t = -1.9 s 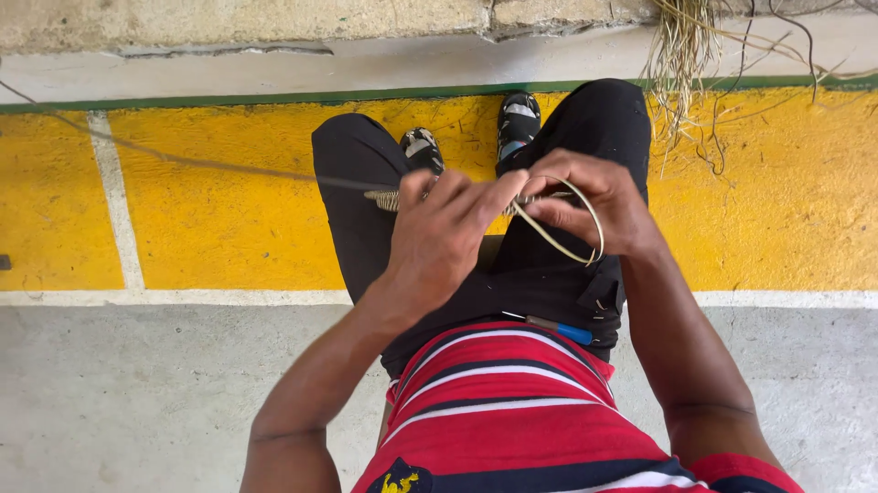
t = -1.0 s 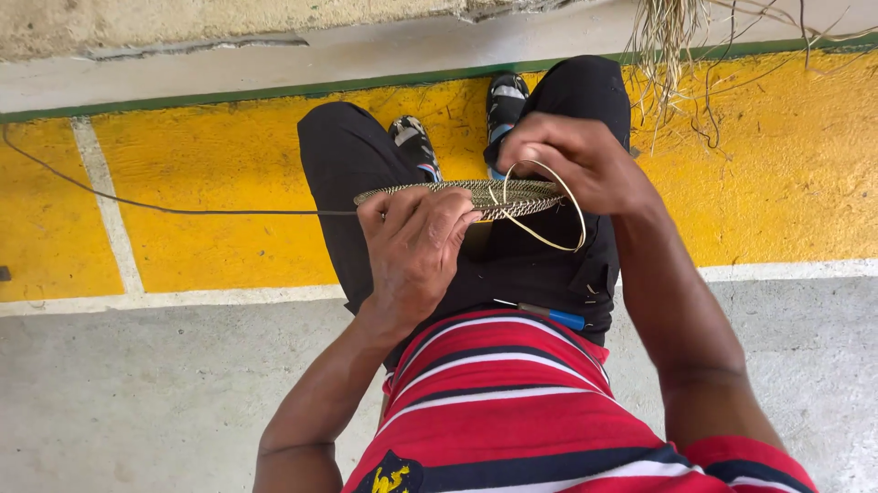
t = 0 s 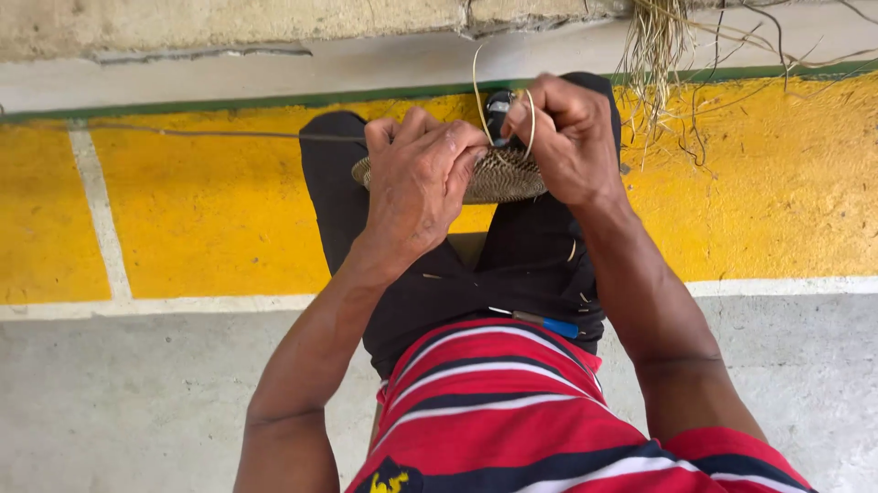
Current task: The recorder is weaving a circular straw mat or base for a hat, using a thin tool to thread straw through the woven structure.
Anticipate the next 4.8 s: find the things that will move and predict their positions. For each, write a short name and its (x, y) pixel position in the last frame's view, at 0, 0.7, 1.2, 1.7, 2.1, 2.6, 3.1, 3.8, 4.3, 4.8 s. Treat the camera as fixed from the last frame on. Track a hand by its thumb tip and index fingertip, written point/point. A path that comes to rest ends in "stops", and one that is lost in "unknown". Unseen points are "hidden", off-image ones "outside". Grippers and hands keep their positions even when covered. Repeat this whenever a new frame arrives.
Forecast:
pale straw weaving strand: (480, 75) (498, 88) (554, 55) (548, 58) (603, 173) (565, 24) (553, 59) (523, 218) (502, 160) (480, 70)
left hand: (480, 155)/(484, 145) (486, 154)/(511, 134) (486, 150)/(507, 137) (479, 139)/(488, 127) (466, 149)/(487, 127) (464, 148)/(486, 124) (464, 143)/(489, 120) (474, 152)/(496, 134) (475, 146)/(497, 131) (472, 132)/(473, 111)
right hand: (510, 111)/(513, 131) outside/(498, 21) (503, 4)/(498, 31) outside/(681, 26) (506, 126)/(514, 112) (533, 131)/(566, 99) (515, 142)/(524, 138) (486, 120)/(477, 120) (473, 82)/(491, 96) (504, 13)/(499, 38)

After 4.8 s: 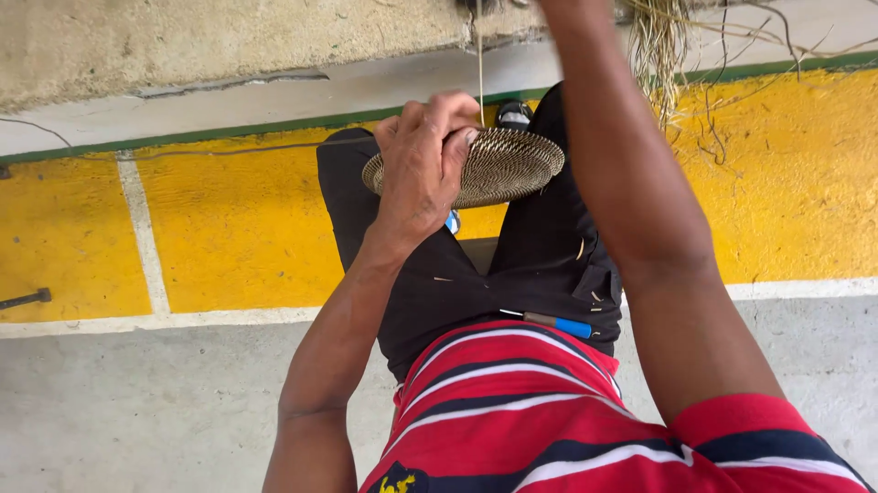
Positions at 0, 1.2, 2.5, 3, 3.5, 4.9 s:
pale straw weaving strand: (480, 68) (509, 199) hidden (521, 54) (526, 69) (475, 94)
left hand: (476, 130)/(477, 110) (466, 141)/(486, 121) (463, 139)/(477, 124) (460, 148)/(476, 122) (461, 148)/(478, 120) (472, 151)/(484, 137)
right hand: (500, 13)/(498, 38) (510, 102)/(501, 95) unknown

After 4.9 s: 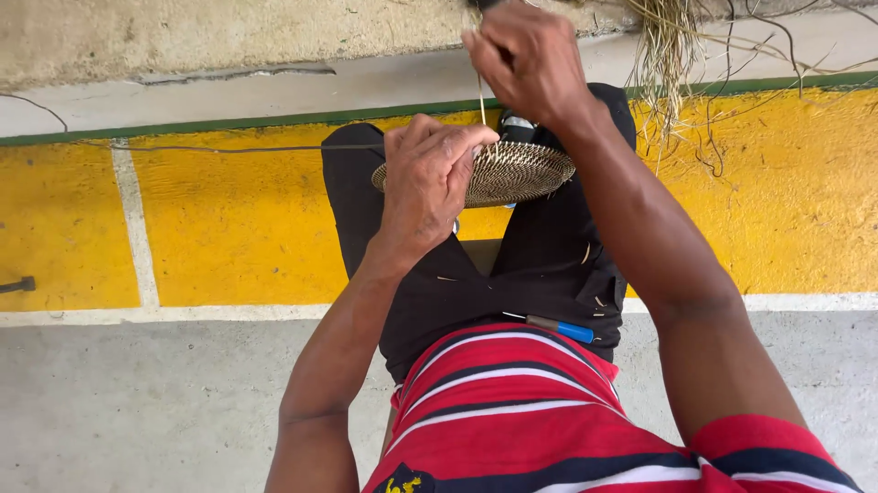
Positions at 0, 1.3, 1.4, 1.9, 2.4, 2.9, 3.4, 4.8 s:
round woven straw mat: (477, 174) (476, 231) (476, 232) (473, 226) (463, 223) (489, 206) (475, 191) (477, 187)
pale straw weaving strand: (481, 93) (593, 153) (588, 154) (558, 131) (556, 121) (536, 72) (573, 157) (573, 168)
left hand: (480, 151)/(493, 137) (464, 271)/(465, 254) (468, 280)/(466, 258) (472, 260)/(434, 248) (490, 254)/(442, 261) (480, 208)/(484, 194) (487, 180)/(482, 166) (481, 166)/(507, 147)
right hand: (472, 37)/(501, 63) (547, 273)/(541, 245) (539, 274)/(530, 254) (529, 256)/(520, 242) (525, 252)/(517, 236) (517, 210)/(536, 176) (508, 126)/(506, 133) (511, 185)/(521, 176)

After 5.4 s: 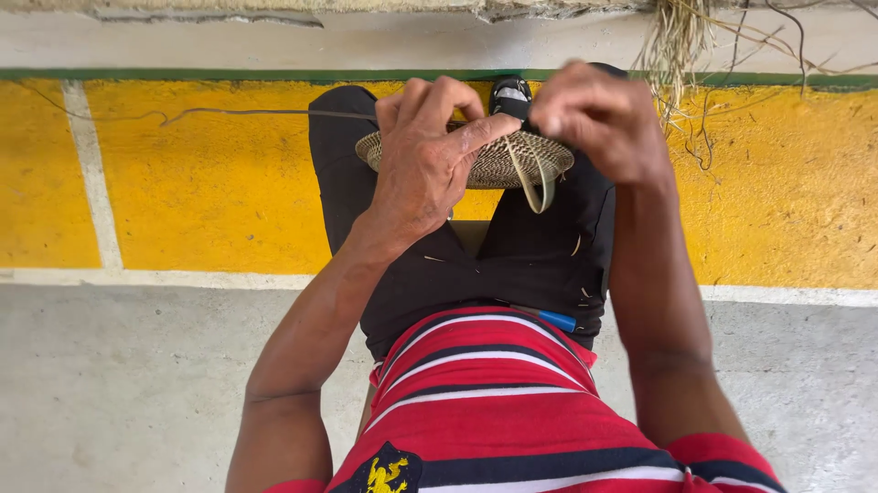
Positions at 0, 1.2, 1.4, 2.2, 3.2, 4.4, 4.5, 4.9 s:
pale straw weaving strand: (538, 203) hidden hidden (552, 105) (501, 94) (534, 147) (523, 90) (539, 112)
left hand: (480, 143)/(518, 122) (487, 138)/(506, 128) (484, 134)/(500, 111) (474, 135)/(499, 112) (484, 152)/(511, 139) (472, 143)/(495, 128) (474, 144)/(497, 126) (470, 140)/(495, 118)

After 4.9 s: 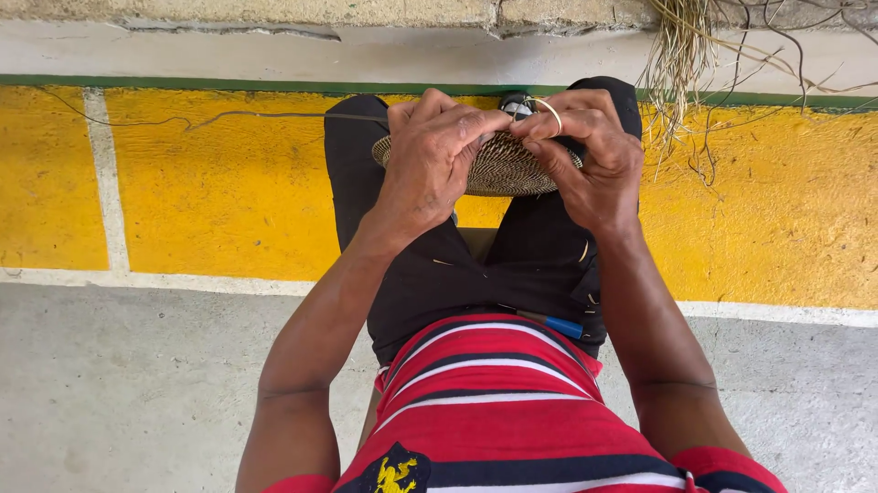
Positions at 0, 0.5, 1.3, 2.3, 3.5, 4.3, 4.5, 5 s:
round woven straw mat: (480, 164) (481, 164) (492, 160) (497, 145) (502, 173) (507, 175) (508, 173) (505, 167)
pale straw weaving strand: (551, 110) (532, 122) (515, 88) (589, 103) (582, 180) (582, 205) (582, 203) (579, 187)
blue-handled awl: (549, 322) (549, 322) (549, 322) (549, 322) (541, 238) (541, 246) (546, 236) (551, 286)
left hand: (483, 137)/(508, 115) (482, 138)/(511, 115) (493, 146)/(517, 130) (486, 98)/(517, 85) (497, 168)/(528, 136) (505, 174)/(533, 143) (501, 173)/(533, 144) (494, 159)/(524, 130)

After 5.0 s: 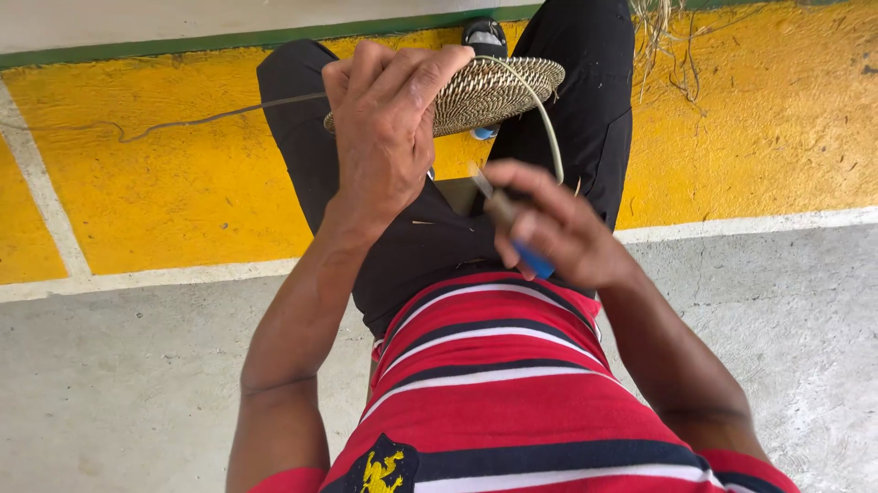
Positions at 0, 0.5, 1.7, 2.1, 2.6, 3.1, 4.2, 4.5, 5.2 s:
round woven straw mat: (453, 96) (447, 115) (438, 114) (441, 115) (441, 117) (437, 134) (449, 122) (449, 125) (424, 113)
pale straw weaving strand: (542, 110) (565, 108) (532, 36) (536, 38) (526, 50) (495, 158) (433, 77) (444, 60) (477, 62)
blue-handled awl: (516, 233) (527, 263) (523, 270) stops
left hand: (439, 87)/(467, 43) (452, 79)/(492, 52) (450, 77)/(481, 48) (451, 80)/(486, 45) (453, 81)/(485, 43) (440, 130)/(475, 99) (435, 94)/(434, 82) (438, 83)/(440, 72) (428, 78)/(452, 50)
right hand: (545, 205)/(502, 160) (517, 239)/(529, 217) (498, 91)/(512, 78) (496, 86)/(512, 76) (489, 82)/(502, 81) (496, 105)/(487, 95) outside outside (468, 93)/(485, 76)

